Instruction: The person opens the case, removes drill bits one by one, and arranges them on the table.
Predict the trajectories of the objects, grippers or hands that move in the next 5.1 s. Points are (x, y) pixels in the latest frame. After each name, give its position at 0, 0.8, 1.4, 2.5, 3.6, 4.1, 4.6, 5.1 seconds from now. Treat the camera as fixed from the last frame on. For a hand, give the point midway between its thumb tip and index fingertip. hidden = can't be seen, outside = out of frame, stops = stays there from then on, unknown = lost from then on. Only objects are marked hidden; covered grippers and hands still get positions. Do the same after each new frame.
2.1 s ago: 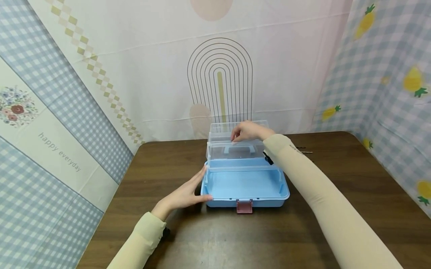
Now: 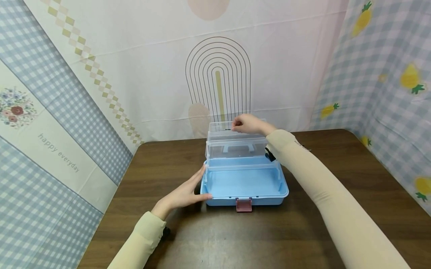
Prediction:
small thin drill bit: (227, 129) (251, 119) (271, 113) (295, 128) (307, 162) (306, 173) (308, 184) (309, 189)
right hand: (234, 130) (260, 120) (281, 115) (306, 128) (319, 161) (318, 173) (319, 183) (318, 187)

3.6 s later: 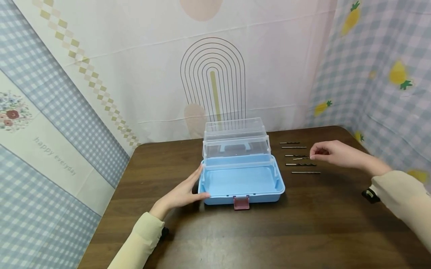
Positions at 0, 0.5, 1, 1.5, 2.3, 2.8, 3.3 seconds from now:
small thin drill bit: (302, 158) (301, 170) (304, 180) (304, 185) stops
right hand: (313, 157) (312, 169) (314, 179) (313, 183) stops

